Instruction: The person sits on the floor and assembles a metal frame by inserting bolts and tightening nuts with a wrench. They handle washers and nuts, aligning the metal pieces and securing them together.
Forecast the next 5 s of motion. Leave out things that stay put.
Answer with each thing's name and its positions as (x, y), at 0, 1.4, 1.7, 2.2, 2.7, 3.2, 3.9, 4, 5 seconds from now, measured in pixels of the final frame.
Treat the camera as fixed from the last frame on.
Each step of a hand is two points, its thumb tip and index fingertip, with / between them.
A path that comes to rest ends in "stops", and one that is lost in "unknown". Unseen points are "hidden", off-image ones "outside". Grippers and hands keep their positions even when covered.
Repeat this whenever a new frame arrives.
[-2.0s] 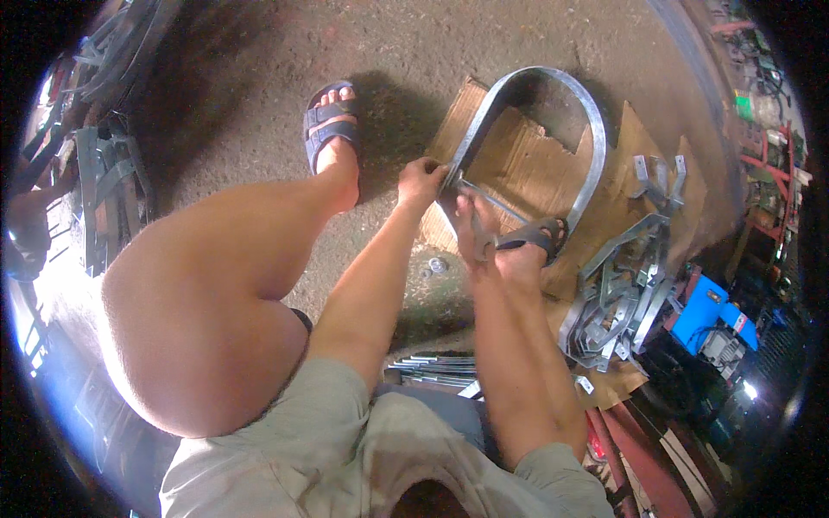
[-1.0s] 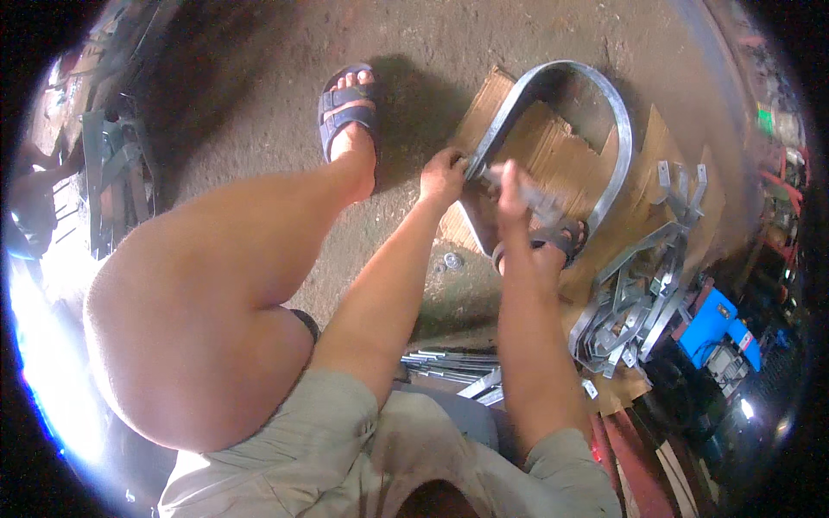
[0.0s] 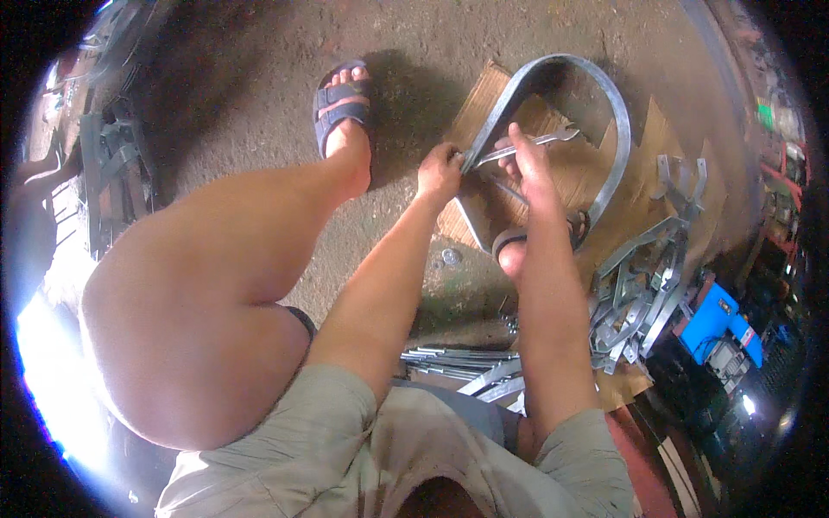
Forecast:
silver double open-ended wrench: (523, 146) (490, 223) (501, 212) (561, 195) (727, 372) (697, 372) (681, 353) (664, 338) (571, 279)
left hand: (464, 158)/(459, 151) (462, 157)/(458, 151) (462, 159)/(459, 152) (451, 160)/(442, 145) (590, 194)/(597, 158) unknown
right hand: (516, 127)/(503, 148) (481, 186)/(478, 178) (488, 173)/(480, 174) (565, 167)/(541, 164) (746, 364)/(741, 338) (716, 374)/(710, 350) (678, 331)/(672, 322) (663, 319)/(656, 311) (576, 258)/(571, 254)

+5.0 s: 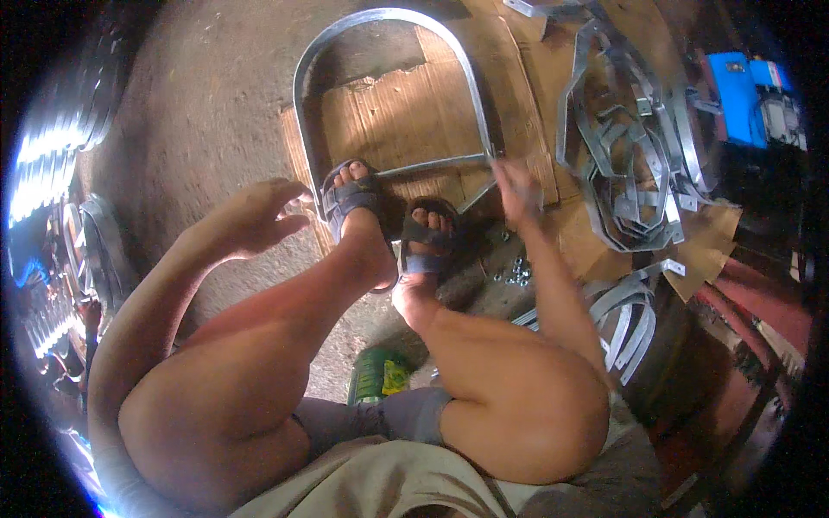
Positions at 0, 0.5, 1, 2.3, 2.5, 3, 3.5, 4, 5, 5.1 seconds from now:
silver double open-ended wrench: (516, 189) (499, 120) (514, 185) (519, 185) (510, 180) (490, 121) (530, 157) (469, 111) (477, 113) (492, 126)
left hand: (303, 222)/(307, 198) (283, 214)/(287, 192) (272, 244)/(270, 227) (266, 235)/(265, 220) (267, 250)/(269, 237) (277, 252)/(275, 235) (274, 246)/(273, 231) (265, 259)/(265, 244) stops
right hand: (497, 167)/(496, 166) (476, 116)/(484, 133) (496, 173)/(490, 161) (500, 163)/(495, 165) (496, 167)/(493, 171) (472, 113)/(476, 124) (518, 137)/(517, 133) (446, 96)/(458, 93) (459, 96)/(470, 104) (473, 108)/(474, 114)

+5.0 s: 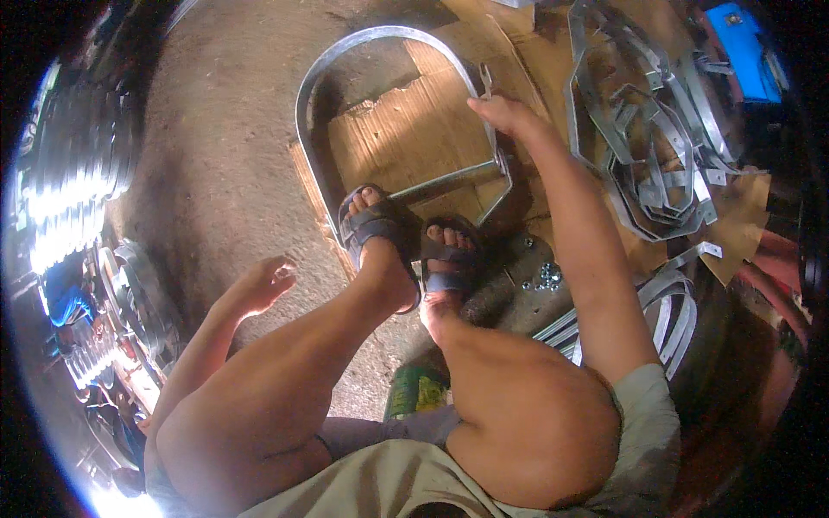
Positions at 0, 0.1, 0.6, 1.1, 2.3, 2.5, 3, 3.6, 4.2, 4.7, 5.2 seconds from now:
silver double open-ended wrench: (491, 117) (507, 128) (523, 153) (524, 166) (487, 129) (496, 116) (485, 113) (542, 188) (484, 119) (545, 194) (494, 119)
left hand: (294, 282)/(293, 267) (292, 283)/(291, 267) (291, 284)/(290, 269) (285, 283)/(284, 270) (288, 278)/(286, 264) (288, 282)/(284, 270) (277, 279)/(276, 265) (300, 273)/(300, 261) (284, 283)/(283, 272) (278, 276)/(279, 264) (281, 285)/(280, 271)
right hand: (468, 103)/(483, 108) (482, 113)/(487, 118) (504, 149)/(503, 137) (498, 152)/(499, 140) (463, 117)/(479, 120) (474, 99)/(483, 110) (457, 99)/(472, 97) (518, 177)/(521, 170) (457, 106)/(471, 98) (527, 192)/(527, 183) (476, 108)/(478, 103)

